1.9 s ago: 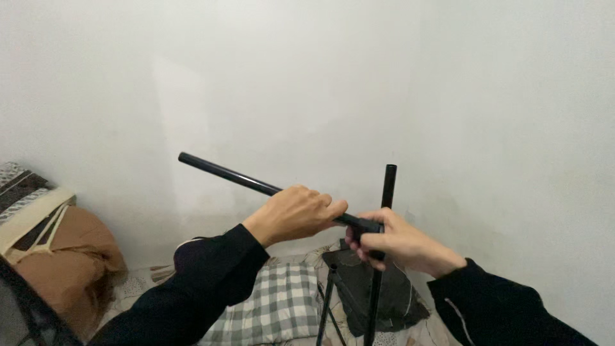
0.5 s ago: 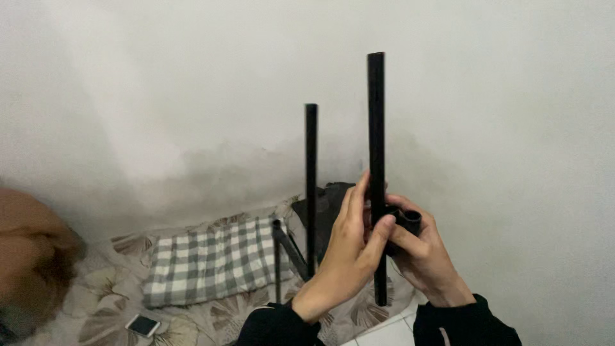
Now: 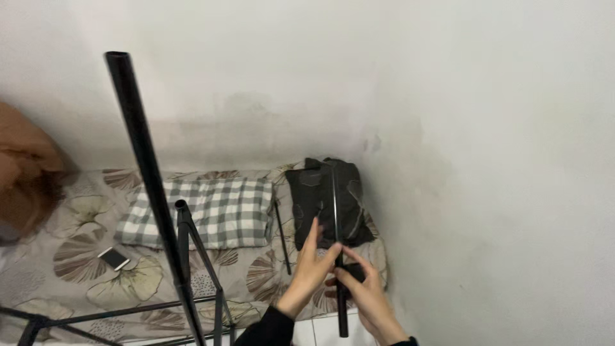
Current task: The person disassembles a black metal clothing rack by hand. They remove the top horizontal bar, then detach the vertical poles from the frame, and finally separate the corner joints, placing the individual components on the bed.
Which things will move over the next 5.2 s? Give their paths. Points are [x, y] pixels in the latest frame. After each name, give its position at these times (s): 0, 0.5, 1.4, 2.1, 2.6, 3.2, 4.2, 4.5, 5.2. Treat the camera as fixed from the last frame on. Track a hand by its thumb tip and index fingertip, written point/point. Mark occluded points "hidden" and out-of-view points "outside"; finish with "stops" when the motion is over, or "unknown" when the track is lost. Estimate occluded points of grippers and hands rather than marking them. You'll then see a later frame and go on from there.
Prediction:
black metal tube: [338, 250] [282, 229] [271, 239] [263, 234] hidden hidden hidden hidden [219, 285]
black metal tube: [150, 178] [150, 178] [150, 178] [150, 178] [150, 178] [150, 178] [108, 137] [140, 150] [132, 183]
black plastic corner joint: [352, 273] [291, 237] [276, 243] [284, 245] hidden hidden hidden hidden hidden
black metal clothing rack frame: [183, 303] [183, 303] [183, 303] [183, 303] [183, 303] [183, 303] [3, 339] [17, 317] outside
left hand: [336, 244]/[314, 219] [286, 248]/[270, 242] [276, 259]/[270, 241] [283, 257]/[281, 245] [271, 210]/[255, 202] [214, 120]/[213, 89] [139, 137]/[149, 156] [190, 208]/[195, 228] [182, 247]/[183, 260]
right hand: [338, 271]/[340, 250] [282, 238]/[286, 228] [270, 242]/[272, 234] [286, 250]/[287, 241] [260, 203]/[259, 189] [201, 41]/outside [18, 49]/[75, 89] outside/[103, 61] [87, 144]/[94, 187]

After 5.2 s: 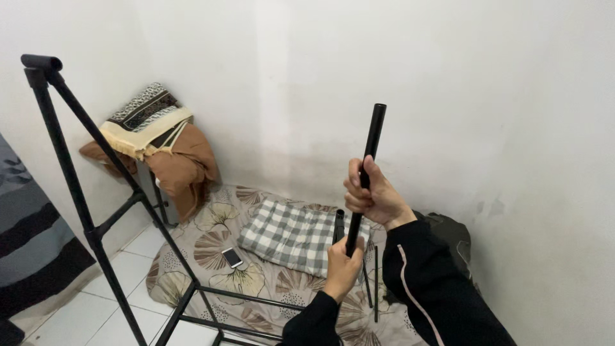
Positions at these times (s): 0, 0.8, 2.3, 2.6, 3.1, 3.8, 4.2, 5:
left hand: [361, 240]/[359, 251] [366, 243]/[360, 237] [360, 245]/[356, 233] [363, 256]/[358, 251] [363, 254]/[358, 245] [359, 257]/[355, 239] stops
right hand: [370, 152]/[356, 179] [355, 197]/[353, 207] [355, 222]/[355, 224] [355, 229]/[356, 231] [351, 223]/[351, 225] [343, 244]/[350, 234] [343, 249]/[352, 235] [347, 252]/[345, 229]

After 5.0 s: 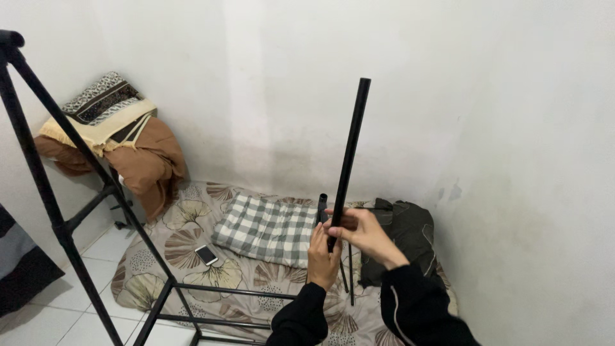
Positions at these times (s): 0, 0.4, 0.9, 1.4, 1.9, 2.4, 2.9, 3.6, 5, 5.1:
black metal tube: [348, 164] [345, 167] [339, 166] [332, 169] [346, 176] [365, 213] [346, 264] [333, 272] [358, 234] [358, 234]
black metal clothing rack frame: [170, 283] [172, 284] [172, 285] [172, 284] [170, 294] [231, 313] stops
left hand: [341, 239]/[333, 225] [341, 239]/[333, 224] [340, 239]/[335, 229] [339, 241]/[336, 236] [348, 249]/[342, 247] [341, 267]/[327, 237] [338, 284]/[334, 263] [340, 285]/[346, 272] [327, 61]/[305, 27] [277, 61]/[254, 17]
right hand: [327, 233]/[324, 213] [327, 227]/[327, 213] [327, 219]/[323, 207] [328, 219]/[324, 204] [347, 207]/[337, 198] [368, 224]/[368, 221] [351, 273]/[352, 270] [335, 286]/[335, 280] [326, 57]/[333, 10] [280, 56]/outside

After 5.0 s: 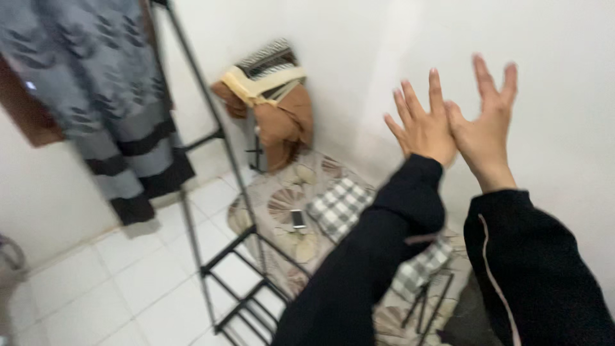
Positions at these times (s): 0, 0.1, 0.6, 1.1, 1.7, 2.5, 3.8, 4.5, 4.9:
black metal clothing rack frame: [245, 235] [245, 235] [245, 235] [247, 140] [286, 146] [312, 148] [359, 185] [351, 182] [320, 163]
left hand: [448, 108]/[432, 67] [387, 97]/[376, 51] [206, 71]/[185, 9] [234, 32]/[230, 9] [267, 46]/[282, 48] [292, 37]/[292, 59] [283, 45]/[297, 70] [286, 41]/[307, 57] [266, 55]/[279, 61]
right hand: [445, 105]/[473, 54] [385, 97]/[403, 37] [221, 75]/[220, 21] [214, 3]/outside [243, 16]/[255, 32] [263, 15]/[271, 30] [277, 31]/[284, 45] [286, 25]/[293, 34] outside

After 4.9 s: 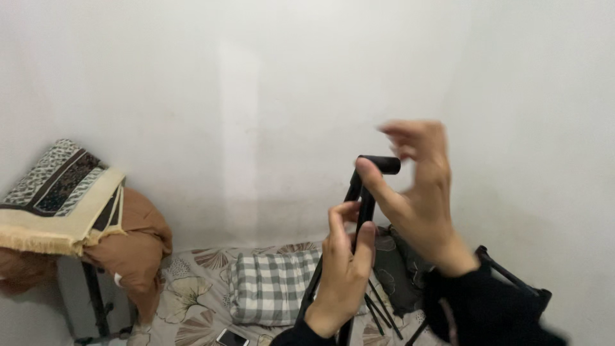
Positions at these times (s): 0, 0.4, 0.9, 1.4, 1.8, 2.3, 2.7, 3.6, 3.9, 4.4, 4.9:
black metal clothing rack frame: [341, 284] [352, 296] [331, 298] [321, 296] [339, 311] [333, 332] [351, 319] outside outside outside outside
left hand: [369, 225]/[370, 220] [337, 225]/[360, 260] [324, 197]/[340, 213] [307, 203]/[320, 233] [337, 203]/[344, 201] [320, 208]/[346, 234] [342, 207]/[360, 238] [359, 217]/[359, 229] [346, 221]/[361, 243] [343, 227]/[350, 256] [335, 236]/[350, 251]
right hand: [368, 165]/[389, 142] [357, 204]/[347, 213] [350, 178]/[309, 158] [326, 190]/[293, 176] [360, 180]/[320, 151] [316, 194]/[338, 192] [341, 196]/[354, 202] [326, 202]/[358, 196] [333, 222]/[351, 217] [330, 234]/[344, 236] [319, 220]/[317, 182]

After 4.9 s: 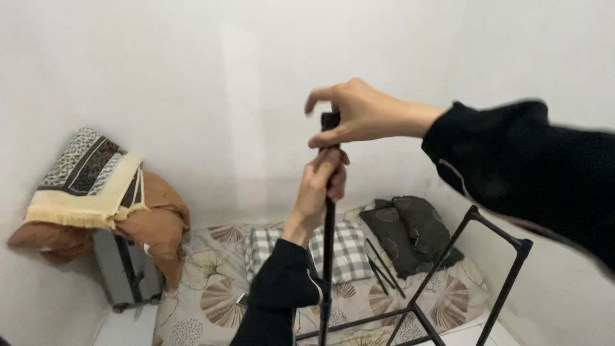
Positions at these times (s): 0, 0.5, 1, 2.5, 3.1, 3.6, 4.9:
black metal clothing rack frame: [327, 269] [346, 265] [346, 244] [355, 230] [361, 225] [365, 229] [361, 233]
left hand: [332, 152]/[344, 165] [328, 169]/[351, 209] [325, 182]/[339, 195] [387, 151]/[360, 144] [400, 114]/[383, 133] [405, 108]/[395, 129] [393, 127]/[395, 115]
right hand: [319, 142]/[317, 117] [356, 132]/[337, 142] [358, 130]/[345, 145] [375, 151]/[356, 176] [373, 156]/[358, 178] [374, 153]/[360, 177] [369, 154]/[353, 153]

